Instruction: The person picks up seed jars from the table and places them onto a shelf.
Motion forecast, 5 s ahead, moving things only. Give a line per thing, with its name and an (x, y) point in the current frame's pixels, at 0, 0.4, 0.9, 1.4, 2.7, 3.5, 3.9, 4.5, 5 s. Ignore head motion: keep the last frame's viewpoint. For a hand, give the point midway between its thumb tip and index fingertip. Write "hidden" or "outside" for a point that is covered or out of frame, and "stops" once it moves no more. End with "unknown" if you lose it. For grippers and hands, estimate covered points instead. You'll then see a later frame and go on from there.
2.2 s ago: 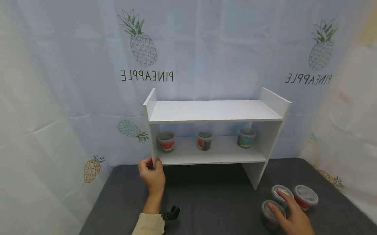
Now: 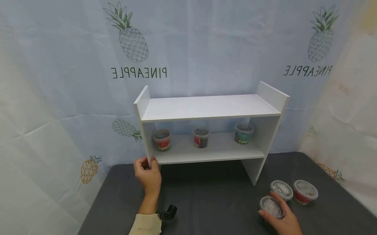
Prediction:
clear seed jar with red label: (270, 209) (270, 209) (270, 209) (270, 209) (273, 163) (256, 97) (257, 95) (255, 94) (254, 94)
right hand: (268, 202) (268, 202) (268, 202) (270, 207) (274, 158) (259, 84) (260, 81) unknown

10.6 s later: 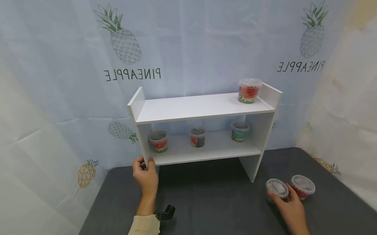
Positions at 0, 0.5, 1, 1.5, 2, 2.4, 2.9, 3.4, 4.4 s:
clear seed jar with teal label: (276, 191) (276, 191) (276, 190) (276, 191) (276, 191) (277, 193) (269, 186) (238, 131) (198, 94)
right hand: (282, 189) (280, 190) (281, 188) (280, 189) (280, 189) (280, 191) (270, 184) (237, 132) (197, 88)

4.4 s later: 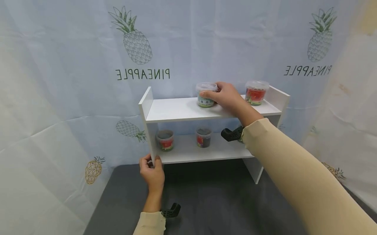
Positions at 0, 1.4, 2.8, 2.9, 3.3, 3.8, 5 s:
right hand: (205, 89) (210, 81) unknown

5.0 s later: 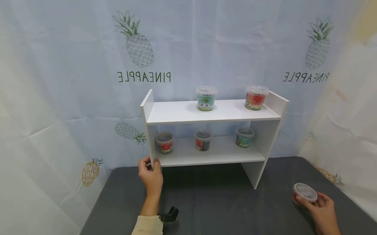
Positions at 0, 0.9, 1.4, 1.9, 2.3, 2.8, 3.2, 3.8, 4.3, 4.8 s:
clear seed jar with red label: (304, 195) (304, 195) (303, 195) (302, 195) (302, 195) (303, 196) (307, 169) (230, 130) (169, 115) (157, 106)
right hand: (309, 194) (312, 192) (313, 195) (309, 193) (311, 193) (313, 192) (314, 162) (233, 123) (170, 105) (157, 95)

